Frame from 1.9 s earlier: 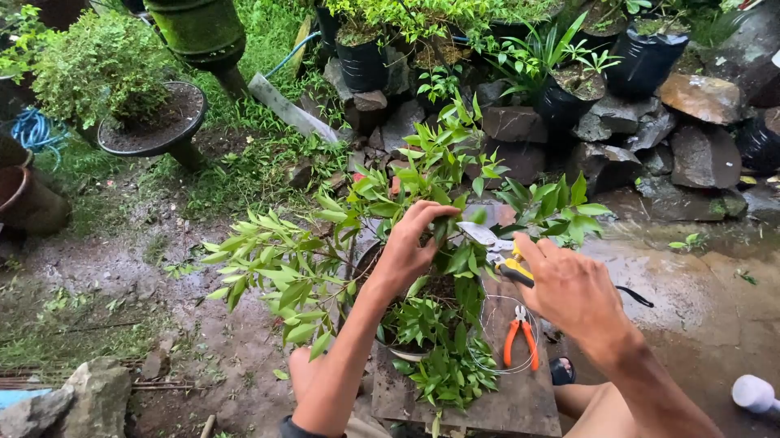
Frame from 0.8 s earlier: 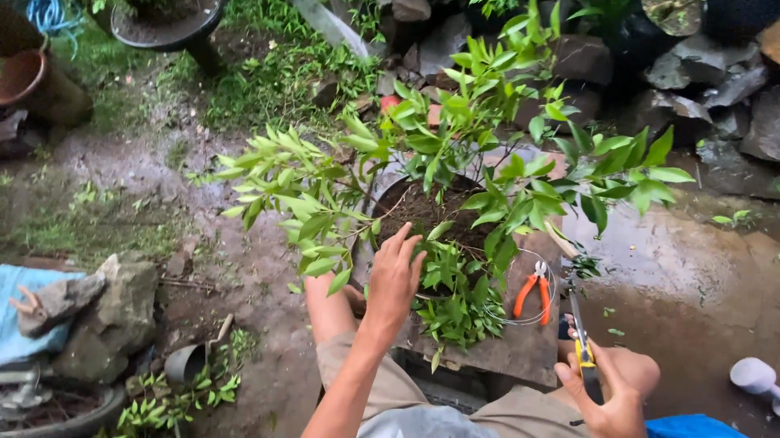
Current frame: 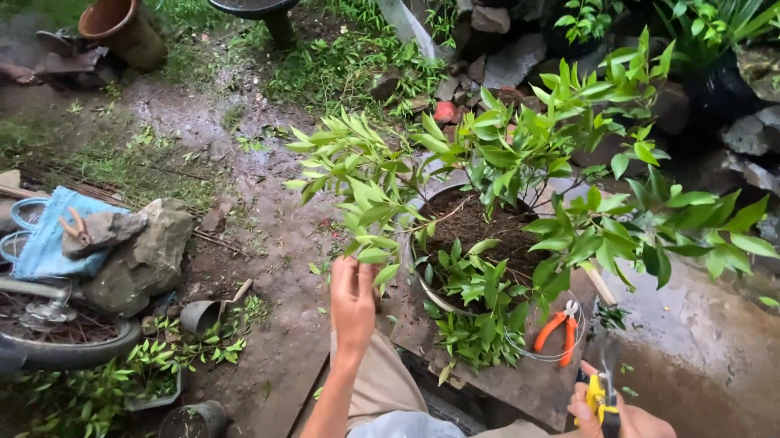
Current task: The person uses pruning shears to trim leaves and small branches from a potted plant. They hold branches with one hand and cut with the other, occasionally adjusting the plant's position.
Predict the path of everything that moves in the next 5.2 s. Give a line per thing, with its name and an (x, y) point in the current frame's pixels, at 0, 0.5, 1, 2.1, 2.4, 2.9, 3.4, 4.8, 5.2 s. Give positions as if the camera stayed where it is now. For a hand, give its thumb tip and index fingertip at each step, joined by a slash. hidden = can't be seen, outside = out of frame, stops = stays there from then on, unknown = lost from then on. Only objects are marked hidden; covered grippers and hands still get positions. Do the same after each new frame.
yellow-handled pruning shears: (603, 391) (576, 390) (554, 393) (454, 296) (450, 295) (446, 291) (449, 281) stops
left hand: (369, 266)/(376, 268) (355, 289)/(355, 279) (425, 272)/(427, 262) (431, 234)/(413, 221) (421, 230)/(409, 218) (419, 232)/(414, 261) (416, 229)/(412, 221) stops
right hand: (573, 404)/(567, 398) (573, 379)/(561, 373) (559, 390)/(534, 387) (461, 300)/(426, 304) (455, 301)/(421, 304) (433, 303)/(420, 302) (434, 294)/(425, 292) (436, 294)/(431, 298) (439, 297)/(434, 300)

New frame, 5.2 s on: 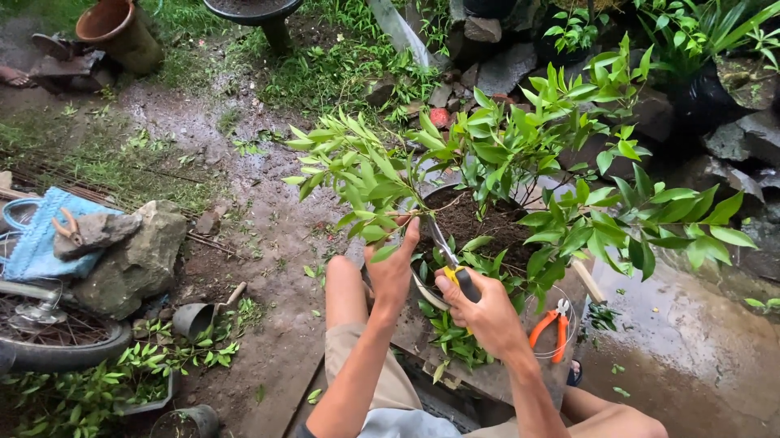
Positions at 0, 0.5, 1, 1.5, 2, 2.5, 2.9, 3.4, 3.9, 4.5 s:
yellow-handled pruning shears: (453, 269) (453, 271) (457, 270) (462, 268) (467, 291) (461, 290) (467, 284) (467, 285) (470, 283) (492, 300)
left hand: (418, 222)/(410, 215) (419, 225)/(413, 216) (419, 228)/(413, 222) (433, 228)/(422, 221) (421, 232)/(418, 224) (429, 238)/(422, 226) (431, 259)/(416, 231) (430, 247)/(413, 232) (431, 250)/(418, 239) (425, 249)/(421, 244)
right hand: (438, 284)/(433, 288) (437, 285)/(432, 289) (440, 284)/(441, 295) (443, 277)/(456, 300) (457, 305)/(445, 303) (447, 304)/(436, 302) (452, 299)/(451, 286) (450, 303)/(465, 277) (452, 302)/(472, 271) (477, 316)/(470, 296)

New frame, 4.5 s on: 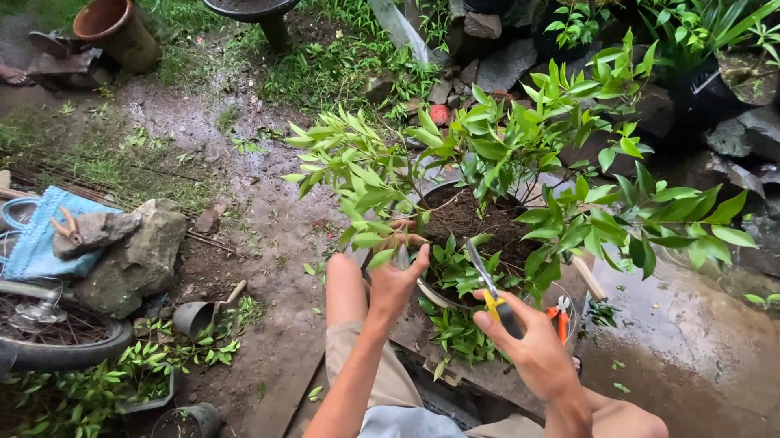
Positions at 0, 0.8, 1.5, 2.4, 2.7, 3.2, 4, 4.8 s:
yellow-handled pruning shears: (492, 297) (501, 327) (493, 331) (459, 251) (457, 250) (512, 294) (542, 385) (519, 383)
left hand: (425, 246)/(422, 241) (449, 261)/(451, 250) (404, 244)/(412, 229) (419, 241)/(410, 227) (419, 239)/(407, 226) (442, 261)/(441, 255) (378, 286)/(397, 291) (275, 195)/(277, 187)
right hand: (478, 313)/(471, 293) (490, 343)/(476, 325) (477, 354)/(490, 312) (473, 279)/(485, 259) (471, 274)/(485, 258) (492, 328)/(513, 264) (535, 405)/(518, 388) (510, 379)/(499, 357)

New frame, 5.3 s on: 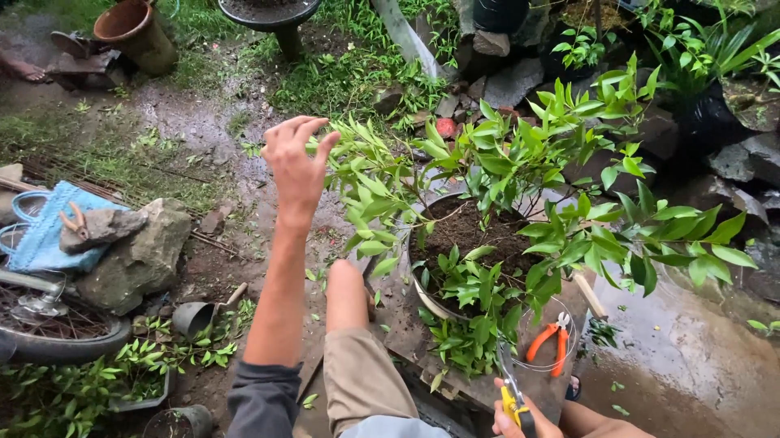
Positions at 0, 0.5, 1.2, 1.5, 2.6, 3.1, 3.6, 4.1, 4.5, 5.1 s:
yellow-handled pruning shears: (513, 397) (533, 361) (409, 217) (407, 216) (428, 244) (477, 326) (495, 371) (514, 385) (527, 391) (524, 402)
left hand: (338, 129)/(324, 122) (357, 155)/(352, 146) (356, 158)/(356, 152) (361, 161)/(361, 157) (323, 160)/(322, 155) (345, 166)/(344, 163) (347, 169)/(345, 163) (287, 228)/(286, 226) (445, 286)/(446, 273) (454, 292)/(446, 283)
right hand: (508, 374)/(490, 361) (526, 357)/(497, 351) (405, 197)/(390, 230) (401, 199)/(386, 230) (431, 237)/(405, 261) (486, 336)/(445, 340) (504, 379)/(464, 375) (519, 391)/(482, 385) (533, 401)/(493, 391) (530, 411)/(496, 399)

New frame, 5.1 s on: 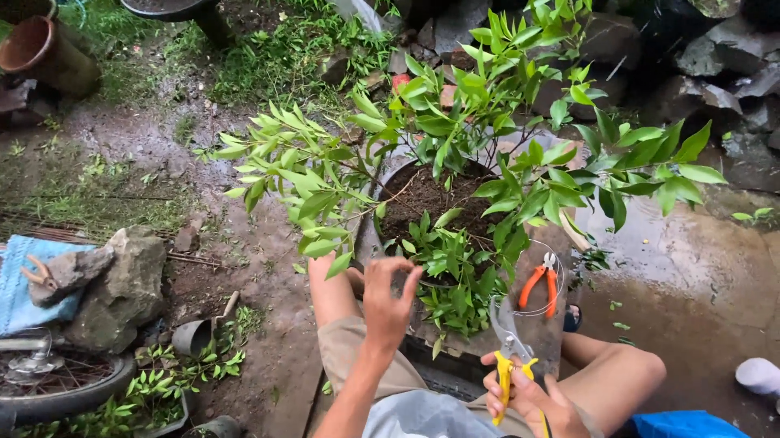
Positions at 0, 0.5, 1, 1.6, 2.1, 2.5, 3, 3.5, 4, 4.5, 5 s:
yellow-handled pruning shears: (513, 361) (512, 367) (477, 348) (472, 346) (493, 332) (478, 331) (474, 331) (474, 330) (475, 330) (515, 352) (512, 354)
left hand: (420, 270)/(411, 263) (459, 292)/(454, 281) (440, 282)/(439, 274) (438, 279)/(438, 274) (438, 279)/(440, 276) (438, 280)/(438, 274) (439, 283)/(440, 276) (439, 282)/(438, 276) (435, 281)/(434, 275) (403, 247)/(402, 243) (457, 306)/(439, 295)
right hand: (519, 370)/(486, 364) (519, 382)/(481, 367) (467, 357)/(451, 354) (460, 361)/(450, 352) (485, 338)/(465, 344) (472, 338)/(455, 340) (463, 339)/(453, 345) (460, 338)/(453, 342) (460, 339)/(459, 349) (506, 356)/(484, 353) (503, 361)/(486, 352)

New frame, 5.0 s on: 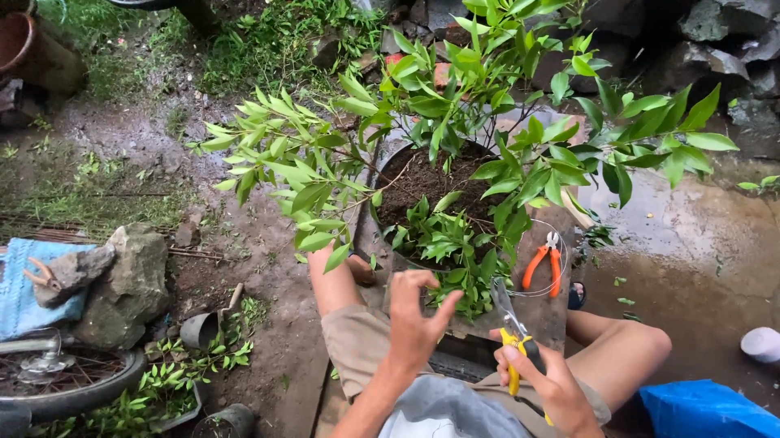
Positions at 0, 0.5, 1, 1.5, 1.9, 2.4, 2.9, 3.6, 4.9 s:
yellow-handled pruning shears: (514, 337) (513, 336) (476, 324) (470, 317) (480, 336) (499, 344) (527, 329) (519, 324) (493, 272)
left hand: (458, 291)/(438, 281) (464, 285)/(458, 275) (443, 282)/(437, 268) (441, 281)/(434, 264) (422, 271)/(419, 261) (405, 242)/(405, 221) (465, 297)/(464, 283) (488, 255)/(484, 246) (447, 248)/(449, 244)
right hand: (506, 345)/(488, 336) (505, 345)/(489, 336) (465, 335)/(472, 355) (462, 328)/(449, 328) (474, 350)/(457, 334) (491, 355)/(474, 340) (519, 341)/(505, 324) (505, 335)/(515, 314) (478, 287)/(490, 266)

